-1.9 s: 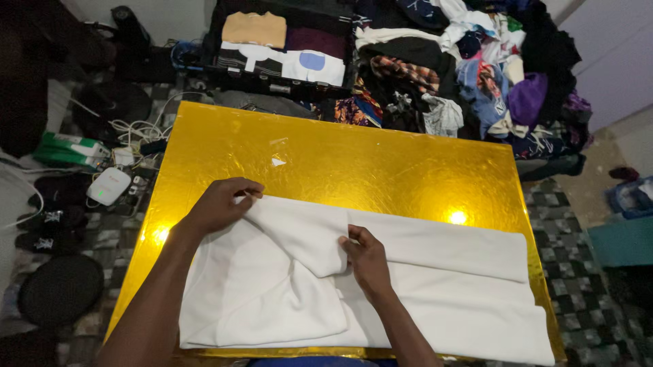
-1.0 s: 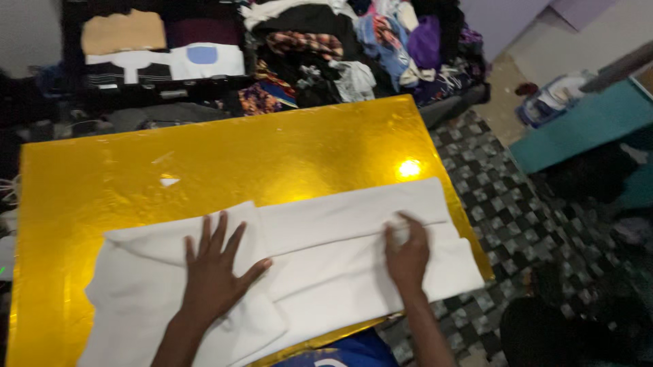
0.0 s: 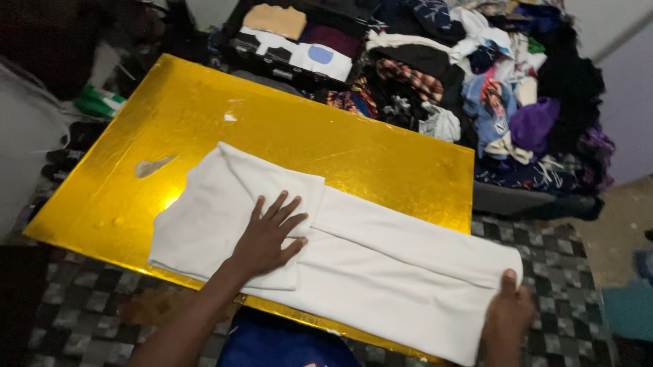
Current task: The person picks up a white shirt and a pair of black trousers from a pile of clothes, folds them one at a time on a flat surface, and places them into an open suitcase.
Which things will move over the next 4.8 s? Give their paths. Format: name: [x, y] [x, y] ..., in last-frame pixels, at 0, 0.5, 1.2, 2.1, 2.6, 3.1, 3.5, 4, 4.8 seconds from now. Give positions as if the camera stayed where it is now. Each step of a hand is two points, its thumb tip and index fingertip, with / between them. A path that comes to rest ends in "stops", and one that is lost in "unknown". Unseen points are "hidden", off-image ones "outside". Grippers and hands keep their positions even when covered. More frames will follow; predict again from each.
white shirt: [332, 255] [289, 238] [262, 233] [244, 225] [265, 234] [259, 240] [260, 242] [255, 244] [251, 236]
left hand: [304, 243]/[303, 215] [273, 209]/[273, 199] [217, 191]/[225, 182] [235, 206]/[244, 194] [295, 212]/[302, 203] [301, 239]/[305, 233] [309, 235]/[313, 234] [306, 239]/[311, 237] [313, 237]/[329, 224]
right hand: [509, 274]/[499, 290] [414, 199]/[407, 190] [228, 220]/[234, 212] [288, 204]/[302, 171] [279, 289]/[267, 269] [286, 308]/[273, 285] [284, 303]/[282, 285] [287, 301]/[277, 280] [277, 269]/[267, 249]

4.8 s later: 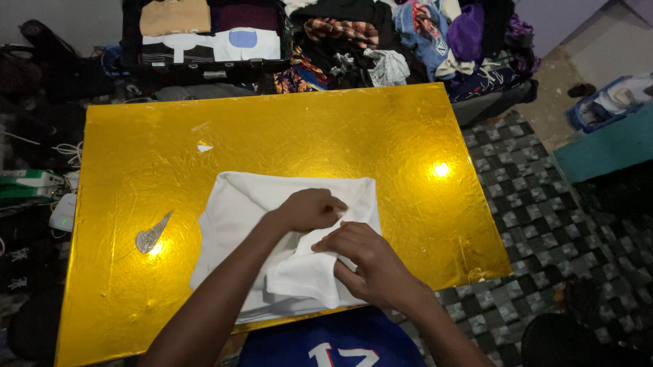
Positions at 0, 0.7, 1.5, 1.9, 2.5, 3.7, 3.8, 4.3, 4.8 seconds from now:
white shirt: [288, 245] [287, 243] [287, 238] [284, 213] [284, 213] [296, 207] [302, 210] [316, 213] [315, 64]
left hand: [338, 221]/[345, 203] [274, 238]/[246, 193] [228, 184]/[217, 185] [212, 164]/[200, 163] [263, 262]/[230, 227] [313, 153]/[301, 129] [298, 160]/[282, 141] [294, 143]/[287, 148] [247, 87]/[234, 69]
right hand: [337, 263]/[320, 250] [338, 197]/[342, 180] [347, 175]/[354, 165] [338, 142]/[349, 135] [332, 228]/[341, 202] [361, 191]/[362, 172] [363, 170]/[371, 153] [359, 157]/[360, 141] [387, 75]/[389, 60]

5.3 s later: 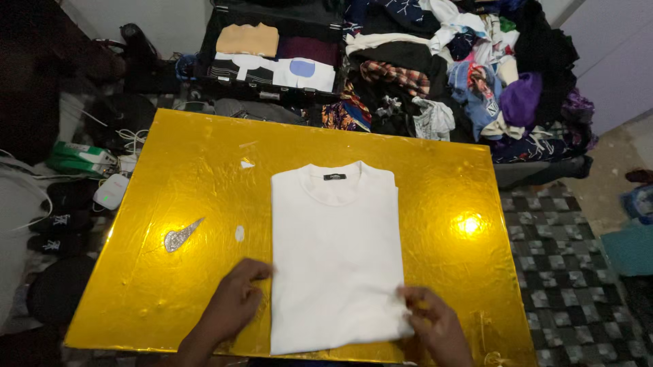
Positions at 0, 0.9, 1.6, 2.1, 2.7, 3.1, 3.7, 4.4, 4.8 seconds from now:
white shirt: [337, 257] [333, 233] [316, 239] [317, 240] [320, 231] [319, 223] [323, 219] [320, 225] [311, 237]
left hand: [257, 290]/[268, 272] [281, 197]/[286, 193] [265, 252]/[257, 244] [265, 227]/[263, 222] [262, 205]/[265, 208] [287, 214]/[268, 194] [297, 208]/[275, 183] [293, 225]/[268, 202] [282, 243]/[240, 214]
right hand: [405, 315]/[403, 298] [396, 206]/[407, 187] [379, 254]/[389, 242] [372, 230]/[383, 222] [379, 205]/[380, 205] [370, 209]/[384, 190] [356, 204]/[373, 177] [357, 243]/[368, 216] [359, 231]/[378, 215]

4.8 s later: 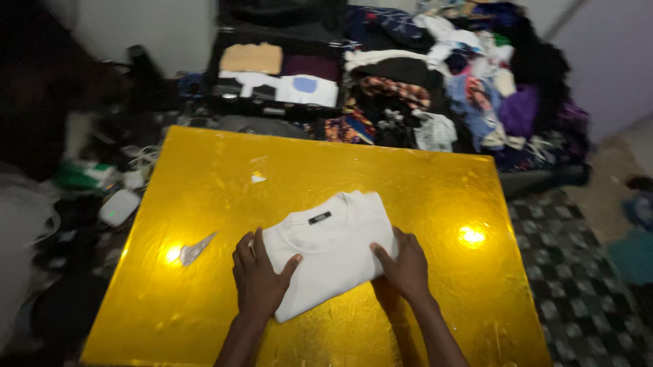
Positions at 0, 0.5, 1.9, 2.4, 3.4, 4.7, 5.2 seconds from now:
white shirt: [326, 253] [306, 282] [70, 353] [9, 293] [198, 150] [273, 75] [294, 75]
left hand: [298, 259]/[257, 231] [275, 296]/[255, 283] outside outside [101, 66]/[126, 80] [234, 9]/[243, 21] [269, 29]/[273, 42]
right hand: [373, 247]/[392, 230] [349, 280]/[349, 271] [36, 352]/[56, 313] [1, 269]/[20, 251] [182, 116]/[198, 119] [286, 31]/[293, 36] [315, 43]/[322, 45]

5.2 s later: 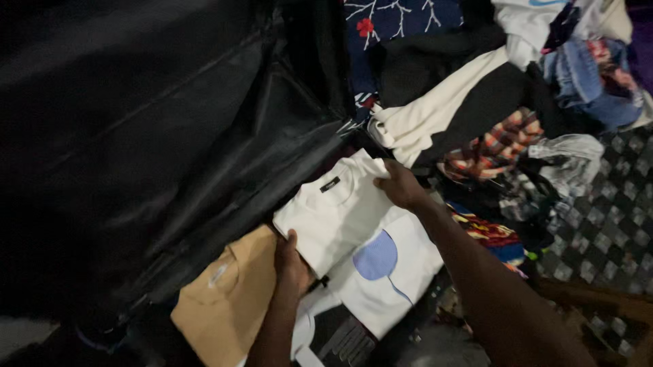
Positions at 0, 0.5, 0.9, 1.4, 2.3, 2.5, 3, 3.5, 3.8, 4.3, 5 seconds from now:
white shirt: [335, 209] [329, 219] [333, 230] [343, 213] [386, 179] stops
left hand: [292, 228]/[299, 226] [323, 244]/[283, 235] [348, 270]/[306, 230] [336, 269]/[310, 241] outside outside outside outside outside outside outside
right hand: [376, 180]/[379, 163] [367, 192]/[371, 163] [346, 199]/[356, 172] [390, 238]/[384, 236] outside outside outside outside outside outside outside

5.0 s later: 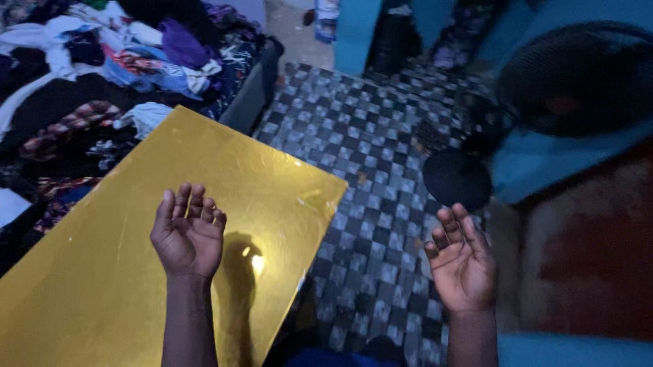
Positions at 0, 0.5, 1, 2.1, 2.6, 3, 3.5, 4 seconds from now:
black trousers: [71, 92] [71, 92] [71, 92] [71, 92] [71, 92] [71, 92] [49, 88] [73, 47]
left hand: [166, 196]/[184, 189] [175, 111]/[189, 109] [185, 53]/[199, 46] [88, 23]/[90, 17] [36, 34]/[35, 28] outside [28, 59]/[35, 59] [51, 34]/[67, 41]
right hand: [473, 226]/[460, 211] [445, 97]/[435, 89] [404, 18]/[393, 11] outside outside [79, 44]/[81, 49] [68, 67]/[72, 69] [108, 34]/[108, 39]

